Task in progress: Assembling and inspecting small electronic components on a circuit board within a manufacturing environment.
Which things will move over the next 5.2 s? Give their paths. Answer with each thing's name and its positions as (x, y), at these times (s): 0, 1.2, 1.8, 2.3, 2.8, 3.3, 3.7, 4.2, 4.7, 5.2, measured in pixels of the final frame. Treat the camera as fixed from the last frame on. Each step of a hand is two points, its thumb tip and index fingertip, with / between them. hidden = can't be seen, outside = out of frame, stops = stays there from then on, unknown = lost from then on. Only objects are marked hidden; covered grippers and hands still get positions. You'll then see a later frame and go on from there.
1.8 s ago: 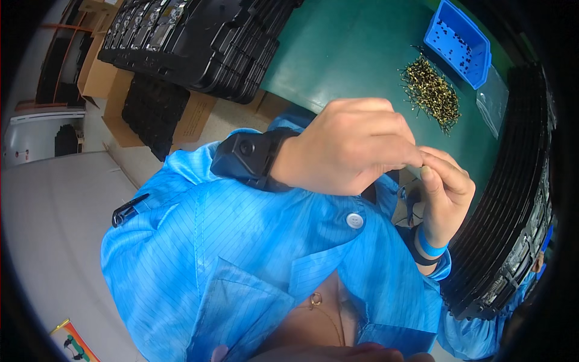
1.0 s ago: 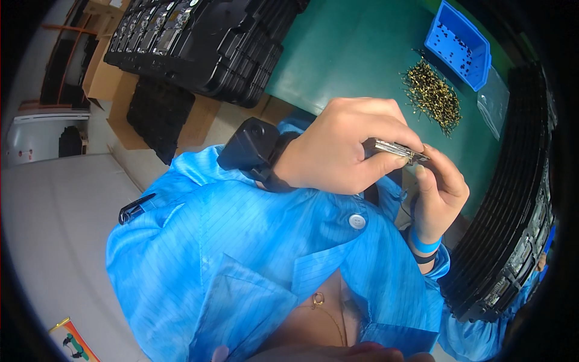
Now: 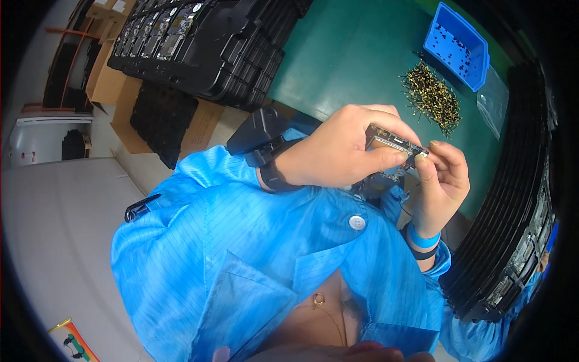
black circuit board with metal shields: (389, 157) (395, 18) outside outside outside outside (462, 10) stops
black circuit board with round white sticker: (173, 39) (173, 39) (173, 39) (173, 39) (173, 39) (176, 33) (179, 28) (171, 32) (391, 129) (390, 144)
left hand: (397, 161)/(411, 147) (392, 17)/(390, 8) outside (226, 79)/(226, 31) (203, 19)/(198, 7) outside (186, 46)/(175, 40) (172, 28)/(174, 27) (389, 136)/(398, 119) (405, 131)/(412, 100)
right hand: (417, 159)/(429, 147) (442, 158)/(460, 131) (411, 150)/(421, 137) (414, 142)/(417, 133) (389, 125)/(392, 115) (362, 137)/(367, 130) (366, 131)/(369, 127) (403, 137)/(403, 133) (406, 140)/(398, 121) (398, 157)/(395, 145)

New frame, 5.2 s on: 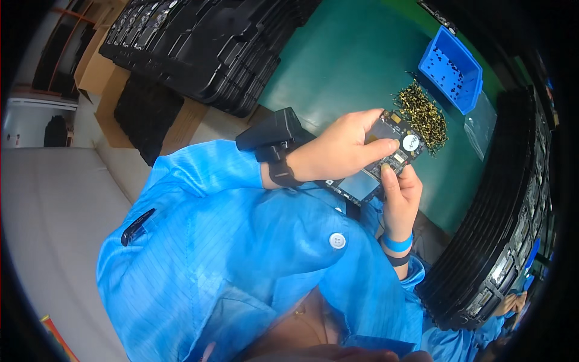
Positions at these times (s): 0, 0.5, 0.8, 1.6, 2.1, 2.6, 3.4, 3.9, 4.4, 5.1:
black circuit board with round white sticker: (377, 159) (368, 172) (375, 176) (388, 179) (391, 182) (392, 179) (388, 176) (411, 173) (409, 162) (374, 150)
left hand: (393, 148)/(402, 118) (393, 138)/(403, 127) (387, 142)/(398, 134) (393, 152)/(401, 146) (395, 161)/(405, 153) (393, 155)/(403, 148) (446, 64)/(451, 57) (408, 151)/(418, 125) (397, 192)/(409, 130) (385, 136)/(401, 126)
right hand: (383, 171)/(380, 160) (373, 174)/(372, 166) (379, 172)/(384, 173) (384, 181)/(390, 190) (386, 187)/(393, 194) (387, 182)/(394, 189) (390, 183)/(392, 184) (412, 171)/(410, 170) (406, 168)/(411, 168) (379, 170)/(383, 161)

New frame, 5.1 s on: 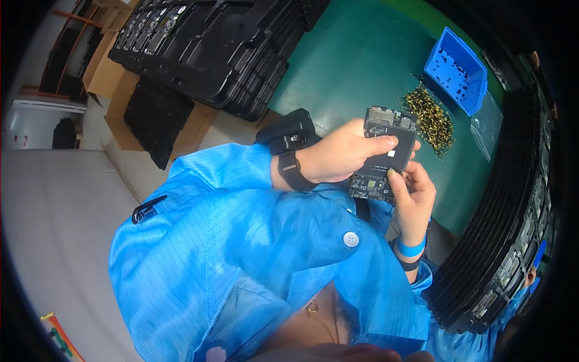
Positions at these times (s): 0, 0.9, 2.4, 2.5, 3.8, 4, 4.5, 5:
black circuit board with round white sticker: (385, 155) (365, 203) (371, 154) (371, 154) (362, 184) (367, 179) (372, 181) (367, 194)
short black wire with gold connectors: hidden hidden hidden hidden (409, 169) (418, 161) (420, 161) (407, 162)
left hand: (394, 140)/(410, 131) (383, 177)/(395, 182) (382, 134)/(394, 113) (380, 133)/(392, 112) (395, 174)/(401, 168) (397, 164)/(405, 157) (398, 166)/(417, 135) (394, 177)/(388, 170)
right hand: (389, 174)/(393, 165) (419, 184)/(417, 176) (441, 130)/(442, 133) (441, 130)/(443, 132) (414, 176)/(418, 169) (429, 170)/(439, 160) (425, 161)/(425, 160) (409, 163)/(410, 161)

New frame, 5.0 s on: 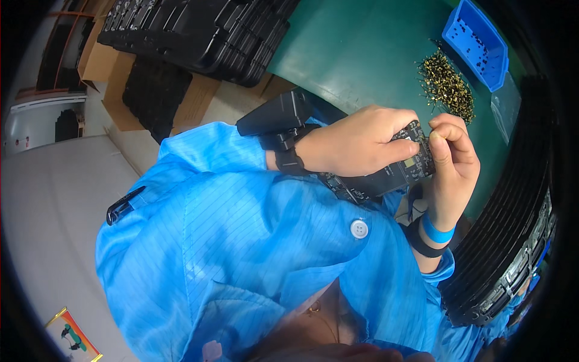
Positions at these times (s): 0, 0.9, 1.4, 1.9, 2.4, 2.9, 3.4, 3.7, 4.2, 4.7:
short black wire with gold connectors: (429, 136) (427, 132) (428, 133) (428, 134) (431, 146) (433, 147) (433, 141) (433, 137) (438, 130) (442, 121)
left hand: (413, 152)/(406, 143) (413, 150)/(404, 142) (415, 149)/(401, 141) (415, 149)/(403, 140) (415, 156)/(406, 148) (414, 157)/(408, 148) (414, 150)/(407, 142) (413, 148)/(408, 140) (416, 137)/(411, 128) (425, 126)/(430, 124)

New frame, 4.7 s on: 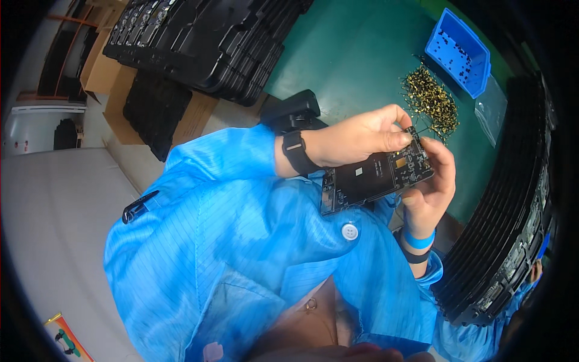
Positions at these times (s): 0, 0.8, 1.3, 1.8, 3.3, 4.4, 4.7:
black circuit board with round white sticker: (375, 175) (360, 162) (365, 164) (366, 163) (354, 185) stops
short black wire with gold connectors: (422, 130) (425, 143) (425, 150) (422, 153) (410, 182) stops
left hand: (405, 136)/(411, 135) (389, 162)/(403, 151) (402, 153)/(405, 149) (403, 148)/(406, 145) (397, 181)/(386, 168) stops
right hand: (402, 190)/(423, 136) (409, 152)/(421, 131) (412, 165)/(422, 148) (413, 161)/(422, 150) (408, 186)/(413, 183) (411, 183)/(417, 181) (413, 181)/(419, 180)

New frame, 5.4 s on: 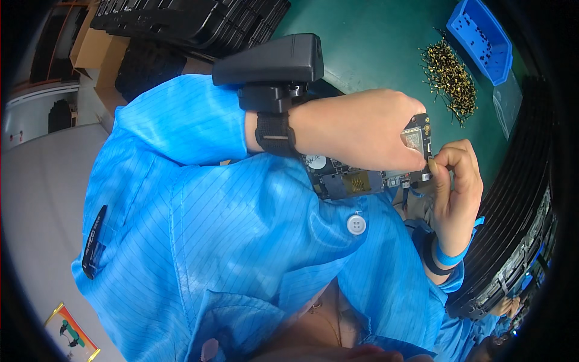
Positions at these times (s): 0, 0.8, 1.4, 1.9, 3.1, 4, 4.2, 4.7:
left hand: (413, 163)/(403, 142) (416, 168)/(411, 150) (413, 167)/(407, 154) (410, 168)/(404, 158) (414, 171)/(411, 159) (412, 167)/(415, 152) (407, 168)/(411, 151) (409, 161)/(406, 143)
right hand: (432, 162)/(440, 162) (428, 169)/(426, 163) (427, 168)/(423, 161) (425, 169)/(421, 164) (426, 172)/(425, 166) (426, 168)/(421, 160) (425, 169)/(421, 161) (431, 169)/(428, 152)

